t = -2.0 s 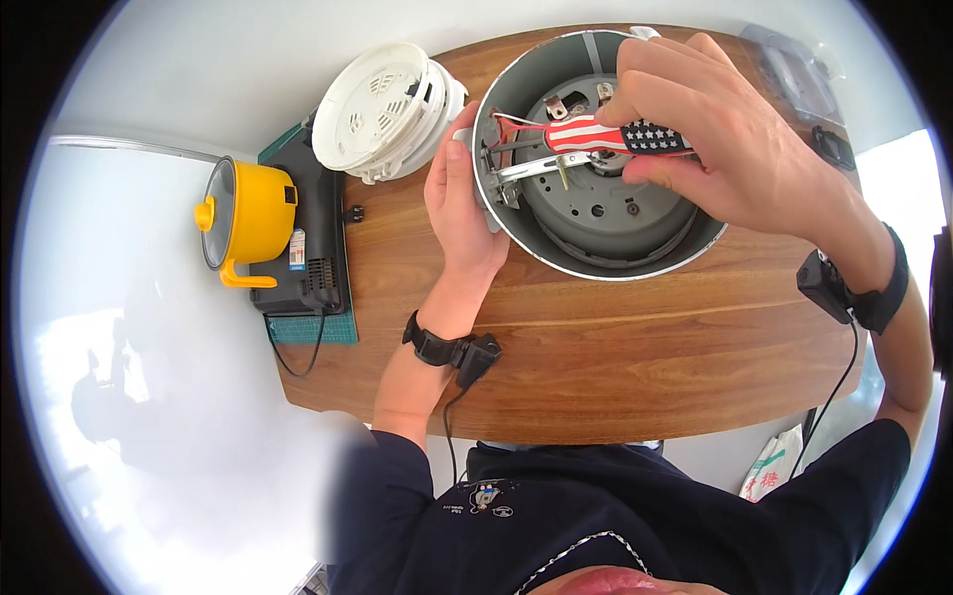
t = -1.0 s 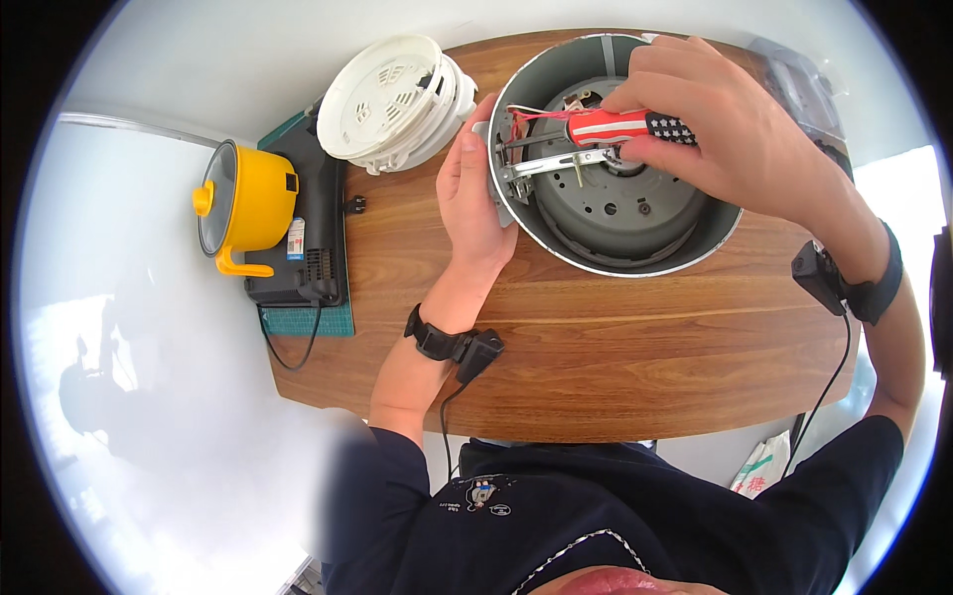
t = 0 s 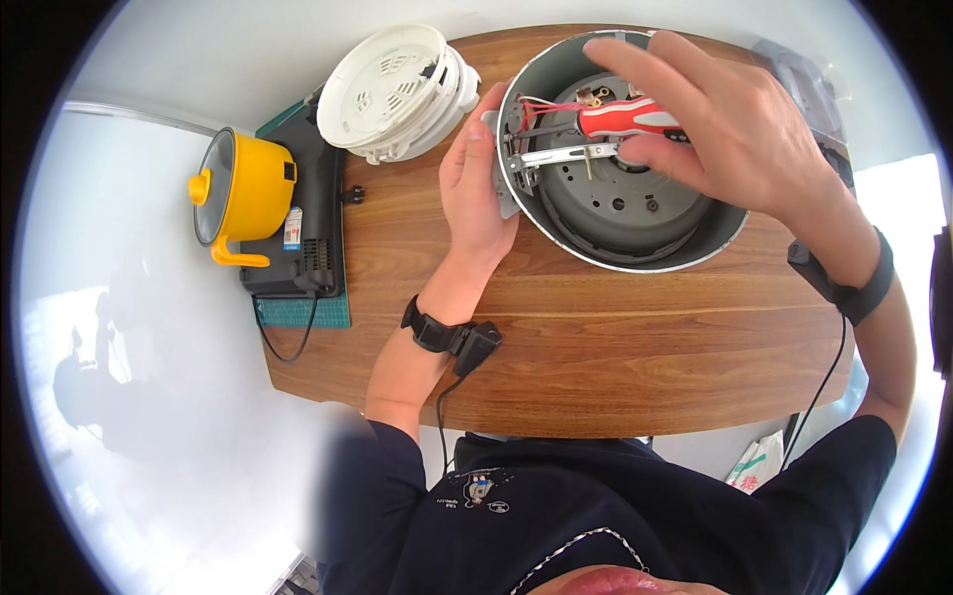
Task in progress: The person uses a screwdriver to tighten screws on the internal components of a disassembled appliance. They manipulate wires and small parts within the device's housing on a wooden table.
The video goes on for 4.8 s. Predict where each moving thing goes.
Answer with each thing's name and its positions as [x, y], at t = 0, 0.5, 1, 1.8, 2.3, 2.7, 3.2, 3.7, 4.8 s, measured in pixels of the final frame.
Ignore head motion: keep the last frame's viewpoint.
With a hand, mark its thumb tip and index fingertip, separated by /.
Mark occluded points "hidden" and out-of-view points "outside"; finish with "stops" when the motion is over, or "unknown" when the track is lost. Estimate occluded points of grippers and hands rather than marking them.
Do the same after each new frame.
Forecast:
stars-and-stripes screwdriver: [615, 119] [616, 119] [618, 116] [622, 126] [625, 127] [636, 122] [634, 125] [644, 128] [649, 118]
round rice cooker housing: [622, 152] [624, 151] [630, 153] [632, 154] [632, 158] [637, 158] stops
left hand: [473, 121]/[502, 87] [474, 120]/[504, 88] [477, 119]/[511, 90] [480, 118]/[515, 89] [482, 119]/[517, 89] [483, 118]/[518, 90] [488, 120]/[522, 90] [482, 117]/[518, 84] [480, 119]/[515, 84]
right hand: [642, 134]/[605, 71] [653, 142]/[650, 106] [654, 137]/[632, 89] [664, 156]/[636, 130] [655, 146]/[623, 95] [665, 112]/[658, 79] [675, 123]/[675, 98] [679, 162]/[686, 106] [692, 138]/[698, 81]

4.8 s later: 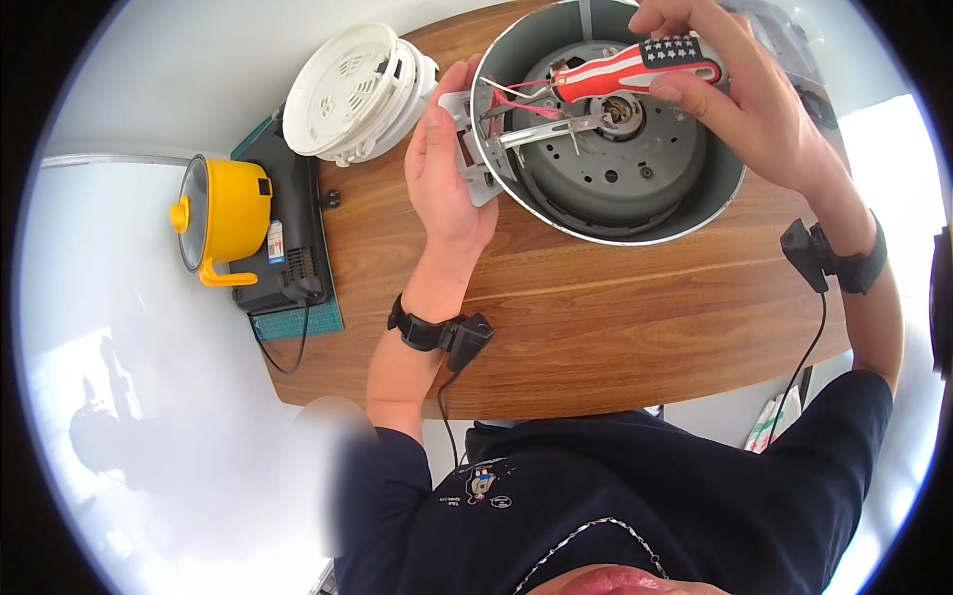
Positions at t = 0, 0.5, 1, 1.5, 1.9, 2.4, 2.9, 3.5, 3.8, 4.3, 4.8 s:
stars-and-stripes screwdriver: [605, 74] [612, 86] [604, 80] [603, 75] [603, 77] [611, 73] [614, 82] [605, 95] [599, 95] [605, 91] [624, 84]
round rice cooker housing: [609, 119] [610, 124] [603, 119] [606, 119] [606, 119] [609, 117] [607, 117] [595, 118] [589, 115] [594, 117] [610, 115]
white control panel with circuit board and wires: [468, 149] [467, 151] [461, 153] [465, 152] [466, 152] [469, 153] [468, 153] [468, 158] [469, 166] [476, 168] [480, 152]
left hand: [432, 104]/[467, 65] [433, 109]/[466, 69] [427, 111]/[459, 70] [428, 110]/[462, 69] [428, 110]/[461, 71] [432, 111]/[465, 70] [431, 111]/[462, 71] [436, 110]/[462, 78] [438, 110]/[460, 87] [441, 112]/[460, 86] [459, 102]/[465, 74]
right hand: [653, 88]/[652, 29] [660, 93]/[655, 44] [648, 95]/[646, 27] [637, 90]/[632, 11] [643, 84]/[628, 15] [649, 90]/[630, 31] [657, 97]/[635, 38] [657, 125]/[627, 71] [656, 125]/[625, 70] [658, 120]/[641, 69] [671, 111]/[660, 66]

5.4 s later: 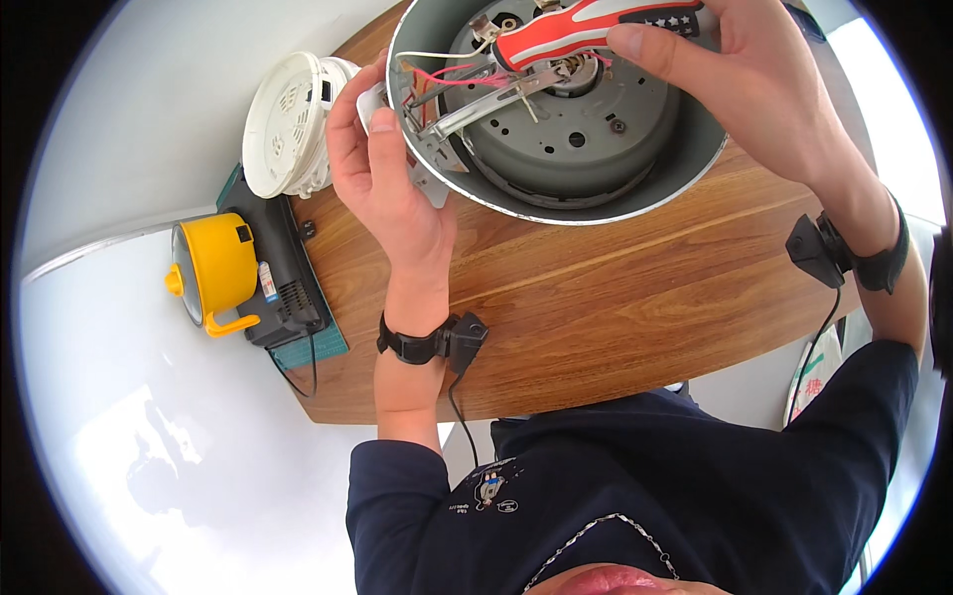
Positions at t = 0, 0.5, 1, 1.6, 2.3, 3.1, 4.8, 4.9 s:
stars-and-stripes screwdriver: [548, 37] [548, 34] [559, 29] [558, 38] [535, 38] [516, 38] [547, 52] [546, 53]
left hand: [374, 112]/[370, 70] [379, 111]/[373, 68] [380, 108]/[385, 67] [367, 102]/[391, 67] [369, 102]/[394, 70] [368, 103]/[398, 68] [357, 118]/[385, 87] [361, 118]/[387, 88]
right hand: [626, 43]/outside [617, 33]/outside [615, 15]/outside [616, 53]/outside [598, 70]/outside [621, 63]/outside [641, 68]/[569, 7] [640, 67]/[569, 7]

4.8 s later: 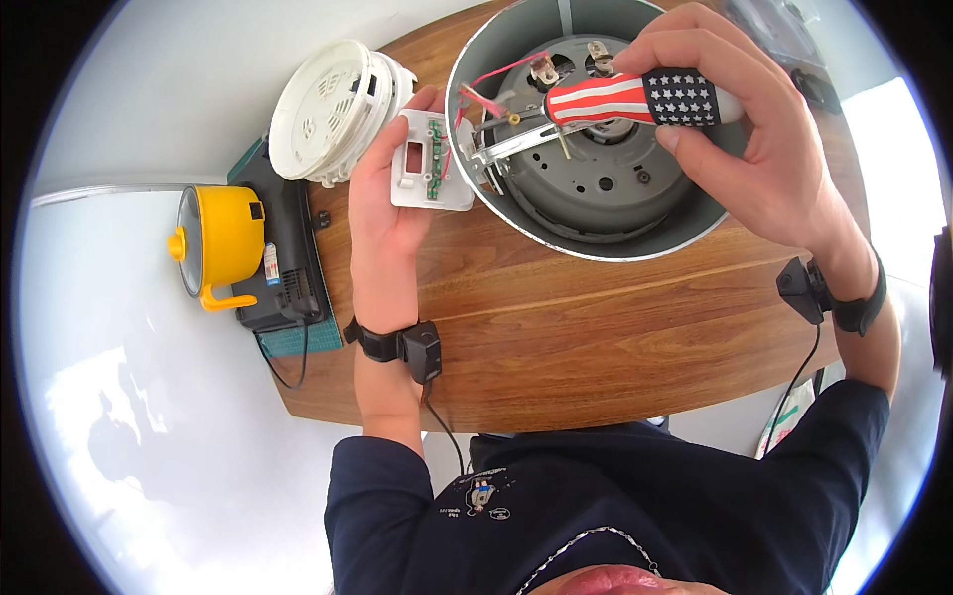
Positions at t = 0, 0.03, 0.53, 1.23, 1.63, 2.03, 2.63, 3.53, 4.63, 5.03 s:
stars-and-stripes screwdriver: [608, 100] [606, 101] [606, 100] [615, 101] [621, 97] [634, 89] [788, 46] [763, 21] [809, 80] [756, 73]
white control panel with circuit board and wires: [429, 161] [430, 161] [437, 163] [451, 165] [452, 164] [453, 163] [444, 164] [433, 188] stops
left hand: [400, 119]/[428, 95] [403, 120]/[430, 96] [416, 121]/[445, 108] [432, 128]/[430, 110] [437, 131]/[429, 109] [437, 132]/[428, 109] [412, 138]/[411, 124] outside [722, 24]/[727, 67] [591, 52]/[600, 28]
right hand: [683, 129]/[636, 65] [683, 129]/[637, 64] [695, 126]/[636, 70] [702, 130]/[653, 71] [709, 128]/[660, 63] [722, 128]/[677, 55] [853, 116]/[844, 52] [836, 81]/[807, 14] [798, 38]/outside [750, 90]/[759, 83]

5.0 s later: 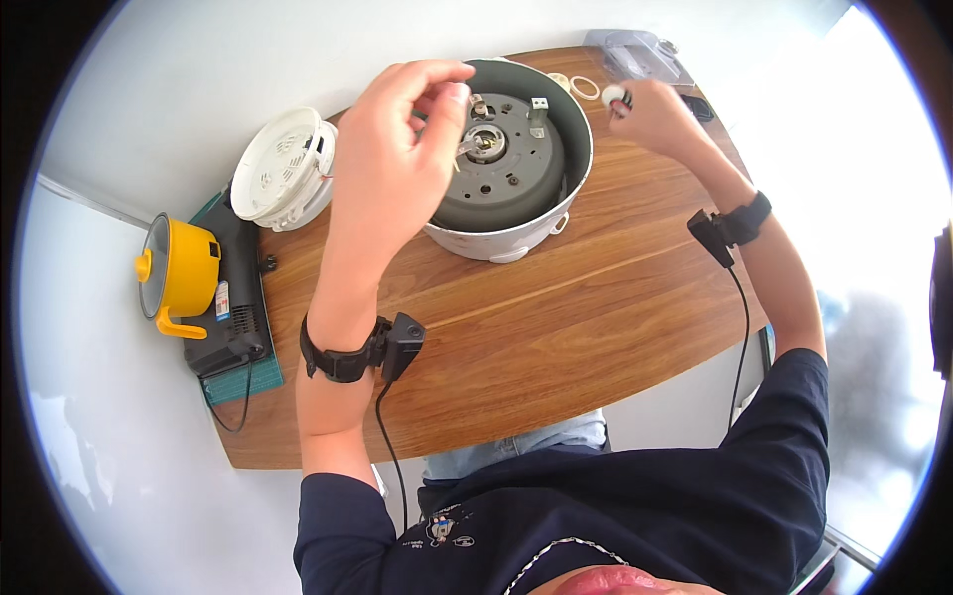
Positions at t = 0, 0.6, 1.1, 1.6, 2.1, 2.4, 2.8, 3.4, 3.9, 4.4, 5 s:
stars-and-stripes screwdriver: [618, 101] hidden hidden [638, 96] [664, 66] [651, 73] [656, 74] [654, 72] [651, 69] [648, 68] [624, 53]
white control panel with circuit board and wires: [364, 212] [364, 212] [364, 212] [364, 212] [383, 209] [382, 207] [337, 200] [258, 117] [361, 67] [370, 87] [382, 114]
left hand: [460, 91]/[468, 78] [387, 112]/[398, 99] [353, 124]/[363, 113] [351, 180]/[348, 177] [394, 203]/[382, 190] [375, 201]/[370, 198] [330, 181]/[324, 189] [246, 111]/[237, 117] [347, 68]/[348, 63] [411, 104]/[403, 104] [345, 139]/[362, 132]
right hand: [613, 116]/[622, 110] [593, 135]/[599, 133] [591, 132]/[598, 126] [612, 100]/[616, 90] [623, 42]/[631, 37] [613, 36]/[623, 30] [614, 32]/[621, 25] [611, 30]/[619, 24] [610, 28]/[618, 23] [602, 27]/[611, 19] [575, 40]/[589, 26]

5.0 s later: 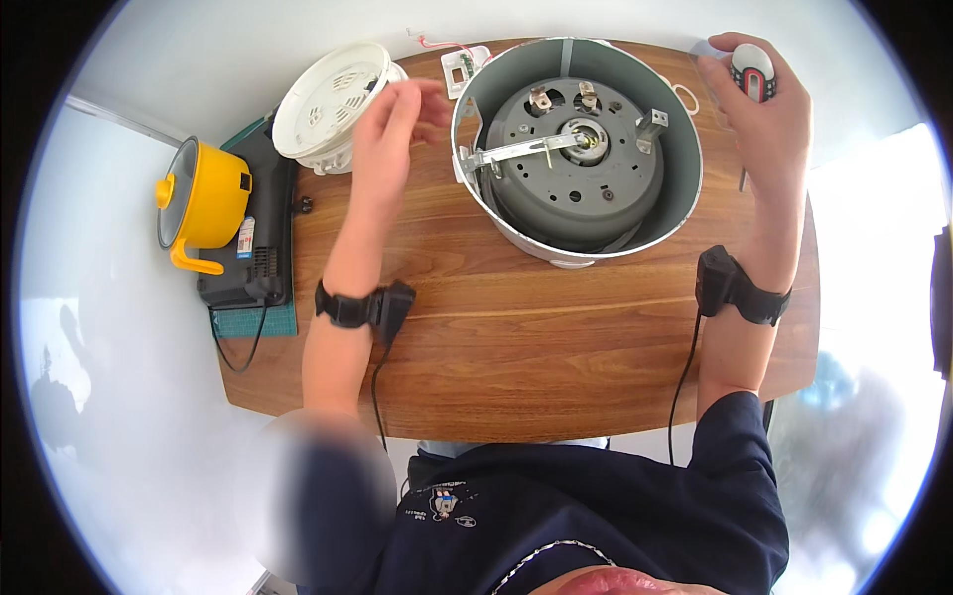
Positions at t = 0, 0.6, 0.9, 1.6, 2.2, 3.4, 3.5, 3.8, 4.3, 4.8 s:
stars-and-stripes screwdriver: [750, 92] [817, 160] [783, 168] [700, 138] [709, 139] [711, 142] [718, 140] [706, 143] [685, 138] [675, 115]
left hand: [417, 92]/[438, 87] [474, 182]/[471, 133] [480, 176]/[470, 126] [474, 176]/[462, 137] [487, 176]/[472, 132] [473, 191]/[461, 123] [471, 196]/[456, 119] [480, 231]/[421, 122] [491, 235]/[502, 149] [496, 111]/[499, 84]
right hand: [704, 58]/[720, 47] [873, 136]/[865, 112] [861, 136]/[845, 84] [757, 34]/outside [788, 63]/outside [782, 58]/outside [787, 56]/outside [783, 45]/outside [739, 29]/outside [705, 33]/outside

